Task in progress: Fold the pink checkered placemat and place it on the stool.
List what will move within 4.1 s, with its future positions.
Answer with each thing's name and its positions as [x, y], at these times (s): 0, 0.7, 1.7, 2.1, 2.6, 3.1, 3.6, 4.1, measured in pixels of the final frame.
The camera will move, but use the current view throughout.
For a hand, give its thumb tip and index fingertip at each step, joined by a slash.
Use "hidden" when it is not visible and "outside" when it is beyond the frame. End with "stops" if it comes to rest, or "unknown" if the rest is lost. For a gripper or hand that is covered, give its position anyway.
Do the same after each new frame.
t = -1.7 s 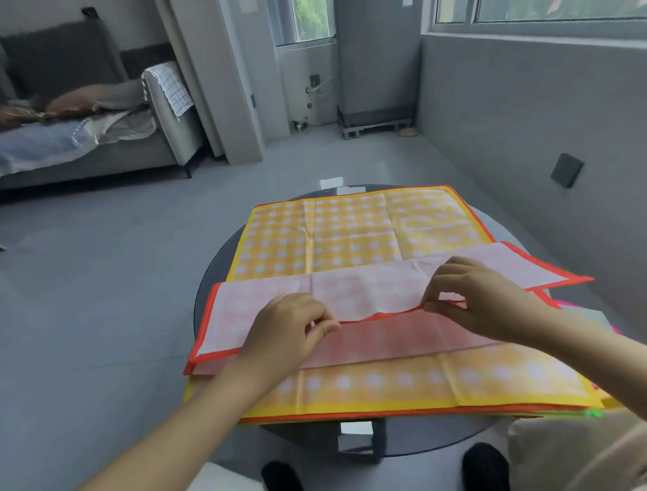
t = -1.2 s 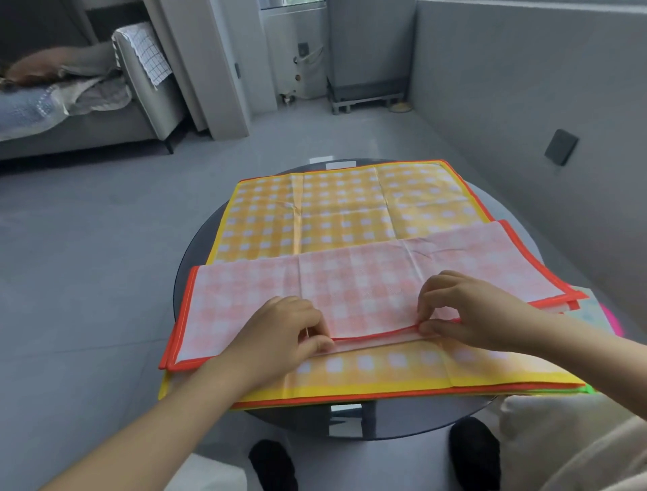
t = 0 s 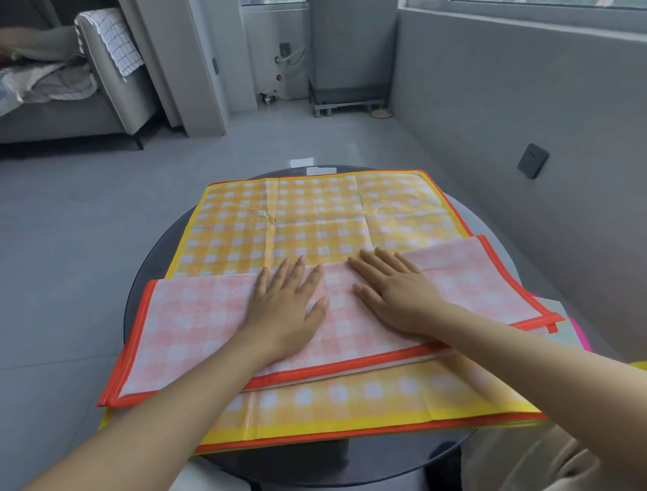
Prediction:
pink checkered placemat with red trim: [339, 312] [338, 318] [354, 309] [345, 309] [344, 309] [359, 309] [393, 311] [403, 304]
left hand: [324, 294]/[320, 257] [325, 294]/[320, 257] [227, 302]/[219, 271] [224, 300]/[204, 266] [163, 293]/[156, 297] [186, 219]/[201, 239] [334, 217]/[323, 225] [380, 258]/[364, 267]
right hand: [356, 281]/[349, 252] [388, 264]/[387, 235] [323, 289]/[320, 258] [263, 347]/[262, 285] [261, 361]/[262, 283] [270, 372]/[275, 285] [377, 272]/[368, 284] [381, 326]/[388, 286]

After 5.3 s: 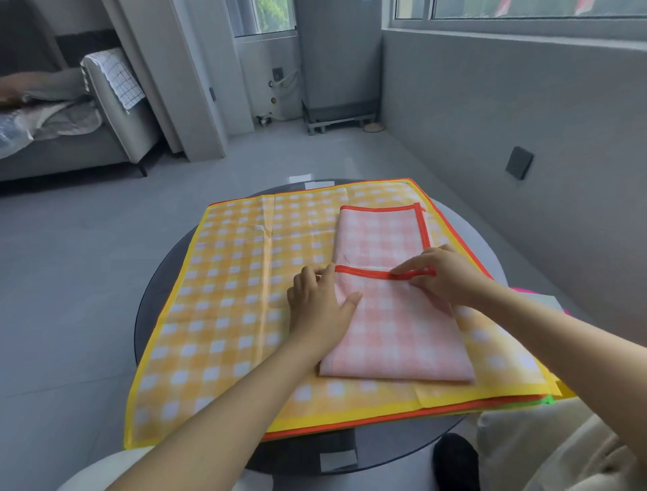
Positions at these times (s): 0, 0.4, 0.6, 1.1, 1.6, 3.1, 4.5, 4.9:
pink checkered placemat with red trim: [389, 292] [388, 291] [385, 292] [388, 292] [388, 290] [400, 317] [405, 295] [573, 216]
left hand: [356, 286]/[330, 257] [371, 301]/[354, 265] [369, 301]/[356, 266] [371, 287]/[357, 284] [346, 252]/[332, 252] [361, 278]/[352, 266] [363, 277]/[346, 251] [505, 198]/[483, 171]
right hand: [406, 276]/[389, 268] [386, 293]/[389, 266] [395, 310]/[402, 268] [406, 292]/[409, 270] [428, 257]/[436, 259] [426, 275]/[429, 268] [450, 277]/[459, 246] [625, 205]/outside

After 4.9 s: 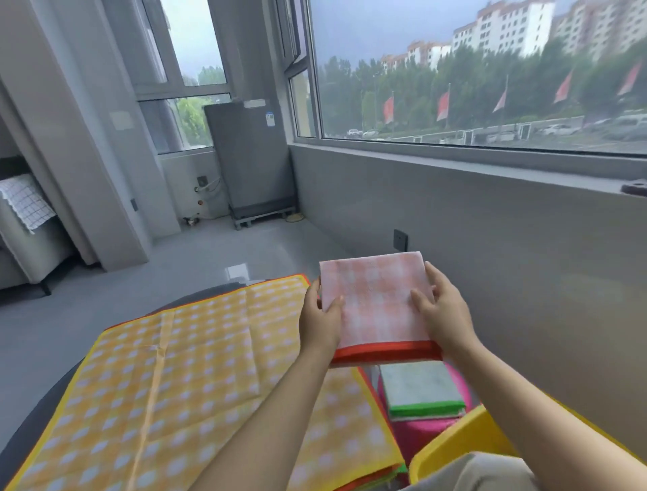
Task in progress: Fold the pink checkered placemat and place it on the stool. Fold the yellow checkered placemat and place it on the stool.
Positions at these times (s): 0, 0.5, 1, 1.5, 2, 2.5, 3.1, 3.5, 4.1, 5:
pink checkered placemat with red trim: [377, 306] [446, 337] [418, 373] [420, 381] [418, 381] [418, 380] [428, 375] stops
yellow checkered placemat: [212, 380] [212, 380] [212, 380] [212, 380] [212, 380] [212, 380] [212, 380] [212, 380] [212, 380] [242, 381]
left hand: [340, 295]/[325, 275] [408, 327]/[405, 322] [389, 371]/[371, 360] [395, 383]/[378, 377] [392, 380]/[375, 373] [393, 378]/[370, 371] [398, 299]/[405, 303] [268, 357]/[282, 358] outside outside
right hand: [413, 290]/[421, 260] [472, 331]/[480, 308] [443, 370]/[449, 352] [448, 380]/[451, 364] [447, 377]/[448, 362] [447, 378]/[451, 360] [433, 303]/[428, 289] [314, 342]/[308, 336] outside/[245, 481] outside

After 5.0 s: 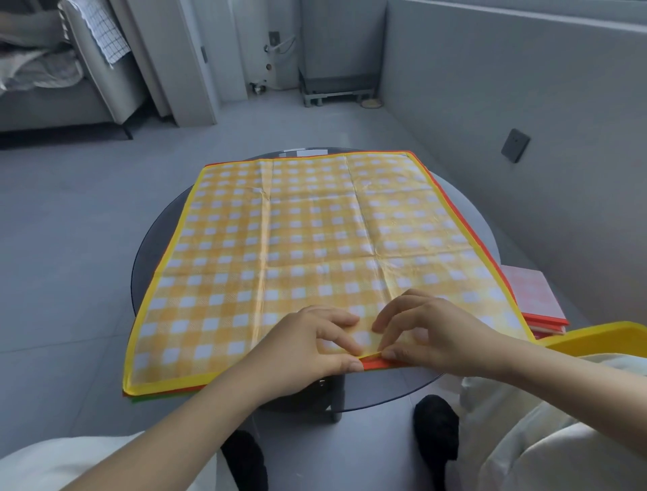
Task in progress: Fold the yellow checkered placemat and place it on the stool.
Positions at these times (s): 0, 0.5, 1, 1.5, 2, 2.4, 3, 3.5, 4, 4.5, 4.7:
yellow checkered placemat: [315, 251] [321, 249] [329, 245] [324, 249] [320, 249] [310, 251] [331, 244] [342, 242] [335, 251] [331, 276] [327, 283]
left hand: [366, 365]/[369, 349] [339, 284]/[322, 300] [314, 195]/[306, 207] [337, 238]/[328, 217] [333, 243]/[328, 216] [334, 245]/[327, 216] [315, 246]/[316, 218] [231, 252]/[230, 226] [269, 210]/[270, 200] [282, 168]/[281, 162] [283, 168]/[279, 165]
right hand: [377, 352]/[375, 351] [388, 270]/[396, 280] [366, 188]/[360, 191] [354, 203]/[353, 206] [367, 233]/[361, 210] [412, 229]/[417, 205] [343, 229]/[341, 209] [340, 231]/[337, 208] [343, 202]/[340, 187] [338, 162]/[335, 156] [336, 164]/[336, 160]

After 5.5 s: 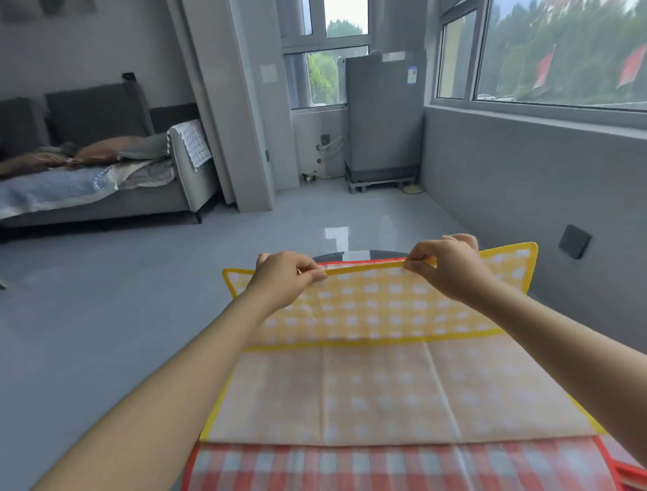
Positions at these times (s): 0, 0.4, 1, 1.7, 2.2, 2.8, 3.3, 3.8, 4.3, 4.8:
yellow checkered placemat: [384, 354] [386, 396] [384, 389] [392, 390] [384, 388] [372, 392] [381, 390] [392, 386] [393, 387] [381, 388]
left hand: [324, 268]/[321, 281] [329, 367]/[327, 375] [336, 432]/[330, 431] [375, 362]/[369, 335] [385, 365]/[382, 335] [386, 367]/[382, 334] [384, 363]/[379, 332] [298, 361]/[295, 331] [289, 359]/[280, 332] [280, 356]/[257, 337]
right hand: [401, 256]/[406, 263] [428, 355]/[428, 354] [435, 430]/[434, 429] [432, 433]/[431, 425] [409, 347]/[401, 330] [464, 346]/[471, 319] [405, 343]/[402, 315] [380, 360]/[378, 329] [330, 375]/[330, 344] [306, 413]/[313, 349]

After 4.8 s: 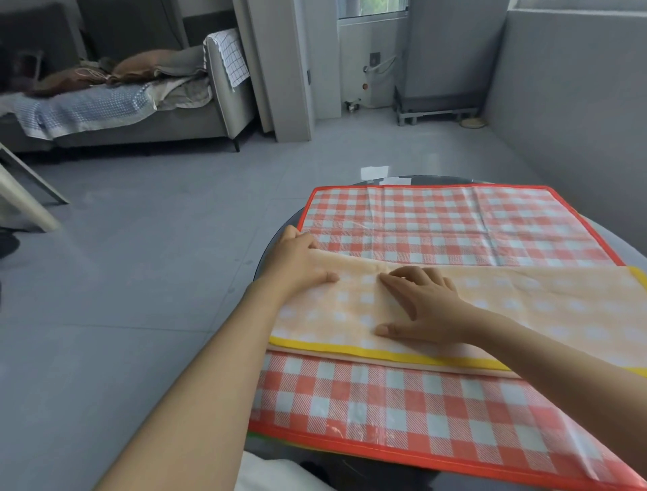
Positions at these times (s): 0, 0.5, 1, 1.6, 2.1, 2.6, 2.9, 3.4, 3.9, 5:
yellow checkered placemat: [455, 314] [456, 313] [491, 317] [545, 317] [547, 319] [538, 323] [525, 323] [524, 318] [527, 320] [512, 316]
left hand: [340, 272]/[315, 252] [302, 263]/[296, 268] [356, 207]/[358, 221] [522, 259]/[496, 265] [528, 286]/[496, 288] [491, 286]/[487, 275] [492, 295]/[486, 268] [501, 323]/[468, 283] [519, 340]/[498, 288] [473, 264]/[451, 263]
right hand: [371, 329]/[376, 269] [378, 348]/[380, 270] [397, 344]/[399, 283] [570, 304]/[540, 328] [517, 350]/[530, 326] [511, 356]/[503, 336] [529, 355]/[516, 338] [568, 302]/[550, 296] [581, 354]/[542, 294] [569, 281]/[583, 290]

